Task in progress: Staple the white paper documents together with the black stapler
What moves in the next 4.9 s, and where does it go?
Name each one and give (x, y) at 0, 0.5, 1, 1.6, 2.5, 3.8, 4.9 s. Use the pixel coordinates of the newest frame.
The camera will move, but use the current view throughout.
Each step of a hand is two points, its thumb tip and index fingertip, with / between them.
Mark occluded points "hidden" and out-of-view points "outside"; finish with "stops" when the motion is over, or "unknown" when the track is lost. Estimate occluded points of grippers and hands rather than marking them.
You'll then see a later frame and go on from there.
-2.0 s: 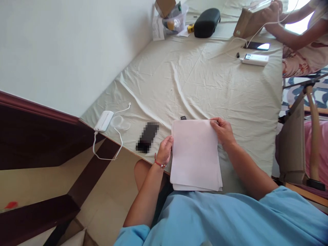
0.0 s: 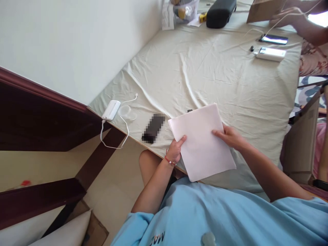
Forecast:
stack of white paper sheets: (203, 143) (210, 151) (208, 152) (213, 153) (209, 147) (211, 163) (213, 160)
left hand: (187, 135)/(188, 133) (195, 138)/(197, 136) (191, 129)/(193, 129) (199, 136)/(196, 137) (197, 134)/(199, 135) (198, 150)/(200, 155) (199, 147)/(199, 152)
right hand: (213, 129)/(212, 127) (195, 119)/(199, 125) (194, 123)/(195, 127) (187, 129)/(184, 129) (199, 114)/(206, 120) (203, 126)/(207, 130) (189, 122)/(184, 116)

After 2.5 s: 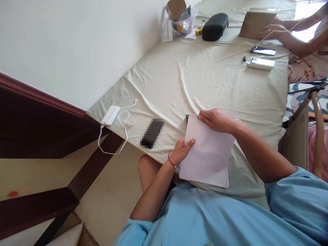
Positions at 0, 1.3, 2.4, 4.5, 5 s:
stack of white paper sheets: (208, 151) (210, 167) (212, 164) (193, 139) (196, 137)
left hand: (196, 138)/(198, 139) (197, 155)/(199, 159) (198, 151)/(198, 156) (176, 141)/(178, 146) (176, 143)/(176, 150)
right hand: (197, 119)/(204, 124) (202, 130)/(205, 134) (188, 127)/(183, 121) (210, 128)/(210, 128) (209, 127)/(211, 128)

